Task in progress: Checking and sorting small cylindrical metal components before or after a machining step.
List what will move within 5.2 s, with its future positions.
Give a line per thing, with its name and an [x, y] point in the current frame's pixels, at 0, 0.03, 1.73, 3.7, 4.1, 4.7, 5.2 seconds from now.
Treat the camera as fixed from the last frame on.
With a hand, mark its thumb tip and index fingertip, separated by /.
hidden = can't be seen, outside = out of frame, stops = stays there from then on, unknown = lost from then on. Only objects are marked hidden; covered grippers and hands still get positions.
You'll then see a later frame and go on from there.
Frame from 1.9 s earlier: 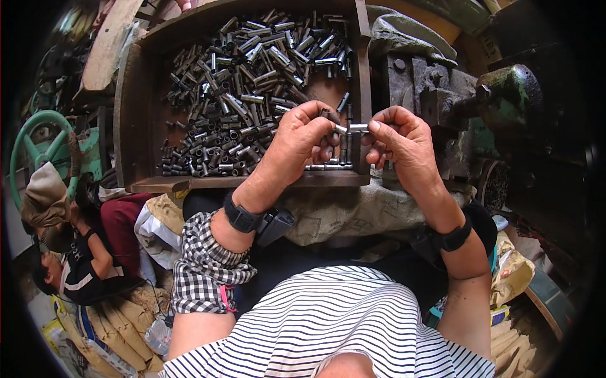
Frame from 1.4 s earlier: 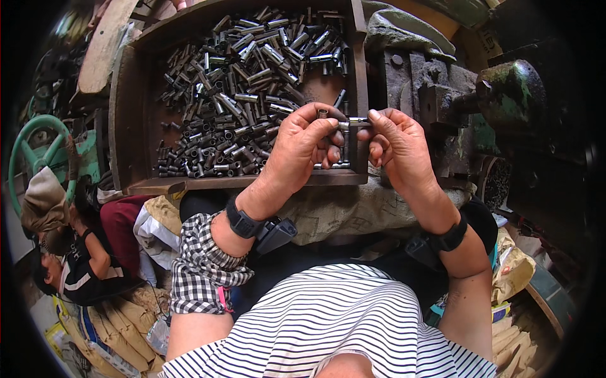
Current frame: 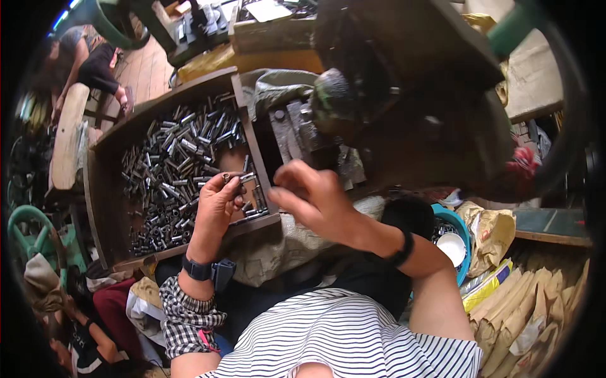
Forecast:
green press handwheel with red cloth: [535, 99] [535, 99] [554, 112] [557, 156] [511, 199] hidden hidden
shiny metal sleeve: [247, 178] [247, 178] [312, 127] [313, 120] hidden hidden hidden
left hand: [236, 179]/[241, 175] [234, 180]/[239, 176] [310, 128]/[310, 126] [314, 122]/[311, 119] [254, 179]/[250, 168] [259, 190]/[257, 186] [255, 171]/[257, 170]
right hand: [279, 198]/[283, 189] [287, 211]/[290, 197] unknown

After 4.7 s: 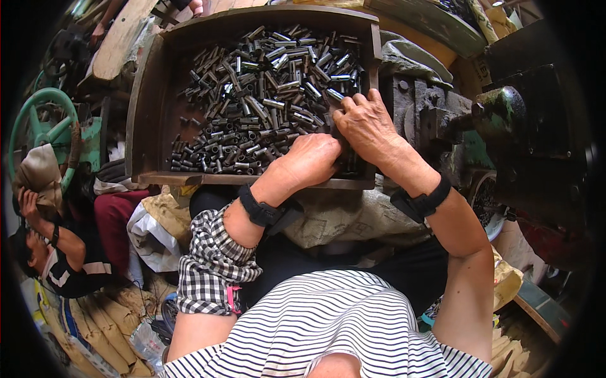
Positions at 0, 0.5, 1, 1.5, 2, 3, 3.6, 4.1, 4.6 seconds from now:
shiny metal sleeve: hidden [366, 145] [368, 147] [367, 159] [342, 137] hidden hidden hidden hidden
shiny metal sleeve: hidden hidden hidden hidden hidden [365, 145] [365, 150] [366, 146] [365, 164]
left hand: [332, 162]/[330, 157] [350, 143]/[349, 142] [355, 145]/[357, 141] [364, 162]/[362, 155] [344, 146]/[349, 134] [341, 162]/[336, 152] [351, 139]/[354, 139] [354, 137]/[356, 138] [366, 165]/[361, 162]
right hand: [349, 121]/[347, 113] [375, 150]/[376, 147] [380, 147]/[374, 149] [384, 151]/[382, 154] [366, 128]/[372, 131] [370, 154]/[376, 147] [376, 150]/[371, 152] [380, 145]/[376, 146] [375, 158]/[375, 159]

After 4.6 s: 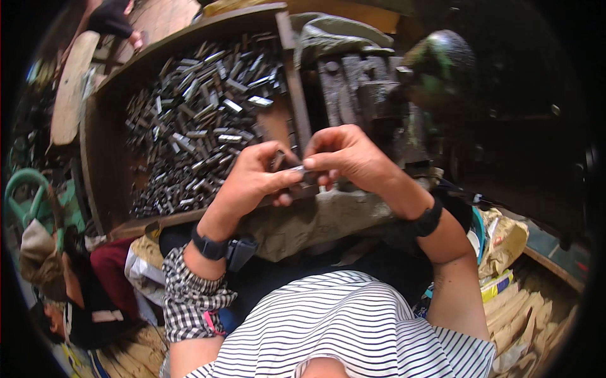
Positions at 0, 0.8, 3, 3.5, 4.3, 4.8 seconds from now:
green press handwheel with red cloth: hidden [579, 143] [575, 179] [576, 204] hidden hidden
shiny metal sleeve: [299, 170] [326, 142] [357, 110] [354, 112] hidden hidden
left hand: [299, 171]/[296, 168] [310, 139]/[312, 133] [352, 115]/[353, 109] [357, 113]/[353, 108] [294, 173]/[279, 160] [285, 162]/[278, 160]
right hand: [307, 160]/[310, 161] [567, 269]/[576, 255] [578, 247]/[582, 236] [553, 213]/[573, 206] [316, 161]/[303, 139] [265, 108]/[265, 106]

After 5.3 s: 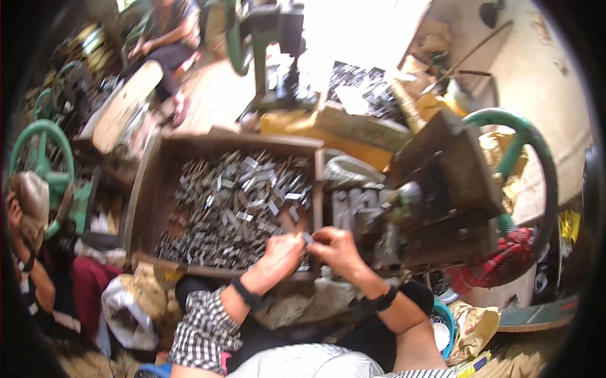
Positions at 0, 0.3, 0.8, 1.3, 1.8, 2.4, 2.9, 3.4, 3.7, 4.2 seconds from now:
shiny metal sleeve: [308, 238] [307, 246] [313, 244] [309, 248] [313, 246] [313, 247] [313, 248] [320, 246] [312, 245] [310, 266]
left hand: [304, 249]/[299, 244] [301, 246]/[293, 240] [311, 245]/[311, 245] [298, 234]/[298, 235] [301, 241]/[305, 238] [302, 242]/[306, 239] [302, 240]/[307, 243] [299, 236]/[302, 238] [303, 239]/[305, 241] [313, 272]/[314, 262]
right hand: [313, 246]/[314, 241] [310, 253]/[313, 250] [314, 250]/[317, 250] [316, 256]/[316, 253] [322, 248]/[318, 247] [324, 245]/[318, 245] [324, 245]/[320, 246] [329, 242]/[326, 241] [324, 246]/[322, 244] [315, 262]/[319, 255]

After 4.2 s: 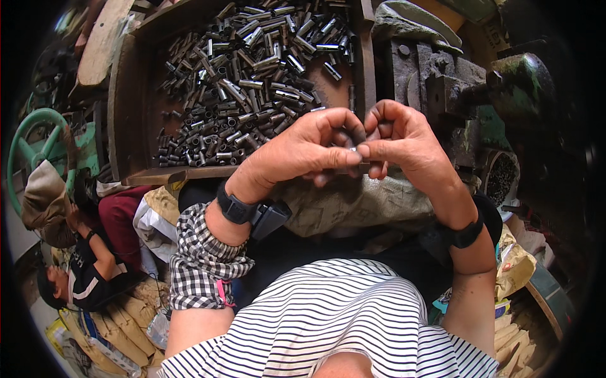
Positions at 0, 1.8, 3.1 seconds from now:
shiny metal sleeve: [355, 149] [360, 116] [355, 128]
left hand: [358, 161]/[362, 142] [342, 110]/[337, 106] [355, 136]/[352, 129]
right hand: [363, 145]/[369, 131] [374, 108]/[371, 106] [373, 122]/[374, 125]

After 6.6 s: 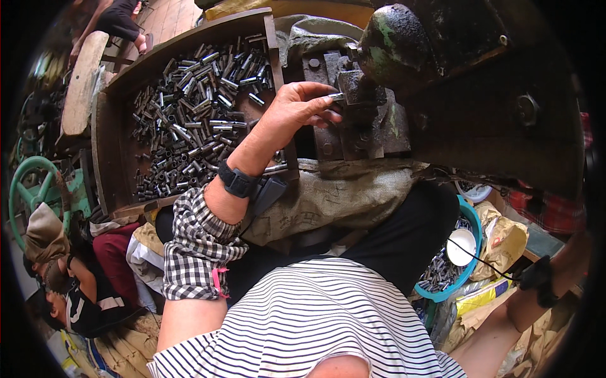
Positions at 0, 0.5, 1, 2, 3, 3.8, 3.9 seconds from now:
shiny metal sleeve: hidden hidden hidden [288, 133] [288, 125] [288, 133] [285, 145]
left hand: [340, 96]/[344, 93] [327, 100]/[329, 91] [270, 149]/[270, 136] [285, 146]/[286, 138] [266, 122]/[276, 118] [277, 135]/[281, 129] [281, 151]/[285, 139]

